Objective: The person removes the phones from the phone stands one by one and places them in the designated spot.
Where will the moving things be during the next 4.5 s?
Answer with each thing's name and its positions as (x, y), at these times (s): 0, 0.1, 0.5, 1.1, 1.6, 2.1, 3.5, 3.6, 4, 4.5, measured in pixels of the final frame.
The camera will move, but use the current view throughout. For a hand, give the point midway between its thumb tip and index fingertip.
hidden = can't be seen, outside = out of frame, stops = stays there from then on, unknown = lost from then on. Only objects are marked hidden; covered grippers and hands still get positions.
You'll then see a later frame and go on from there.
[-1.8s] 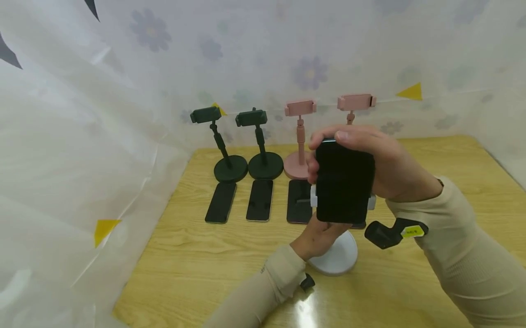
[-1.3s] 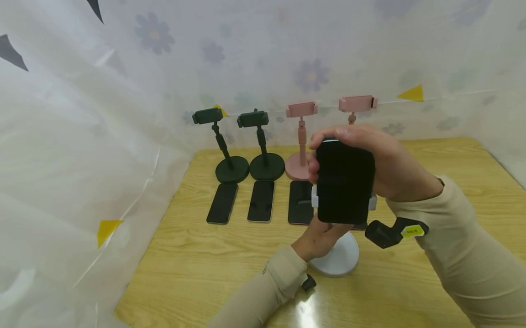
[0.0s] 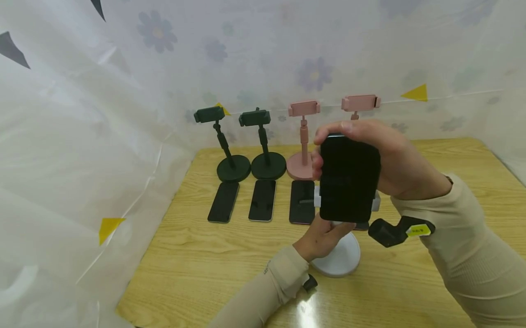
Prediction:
right hand: (334, 138) (334, 138) (335, 136) (335, 134) (334, 132) (334, 129) (337, 121) stops

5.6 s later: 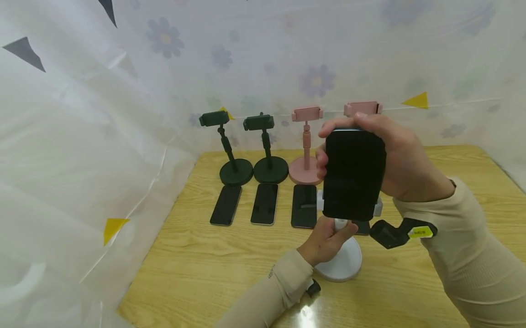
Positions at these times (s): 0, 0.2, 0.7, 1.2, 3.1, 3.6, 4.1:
black smartphone: (353, 174) (354, 174) (355, 172) (357, 171) hidden hidden (461, 210)

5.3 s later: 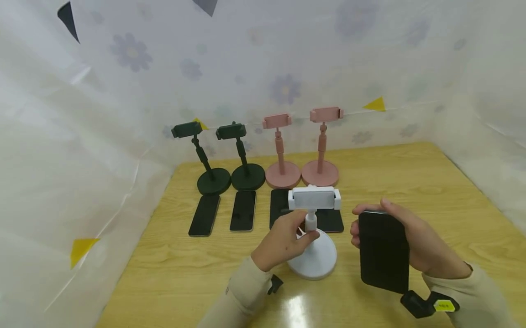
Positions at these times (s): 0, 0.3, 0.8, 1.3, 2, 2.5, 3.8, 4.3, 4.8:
black smartphone: (384, 251) (389, 259) (400, 266) (417, 273) (427, 267) (424, 265) (419, 265) (397, 233) (373, 212)
white phone stand: (311, 230) (313, 224) (336, 182) (361, 156) (367, 144) stops
left hand: (319, 231) (321, 225) (344, 185) (368, 158) (374, 146) (375, 145) (338, 166) (288, 204) (268, 212)
right hand: (371, 208) (376, 215) (385, 220) (401, 228) (410, 231) (405, 232) (401, 236) (386, 204) (371, 189)

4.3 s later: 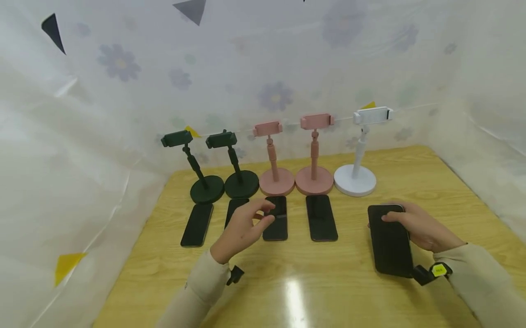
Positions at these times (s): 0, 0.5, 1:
black smartphone: (390, 241) (367, 218) (367, 218)
left hand: (278, 213) (258, 222) (253, 233)
right hand: (379, 211) (364, 195) (368, 202)

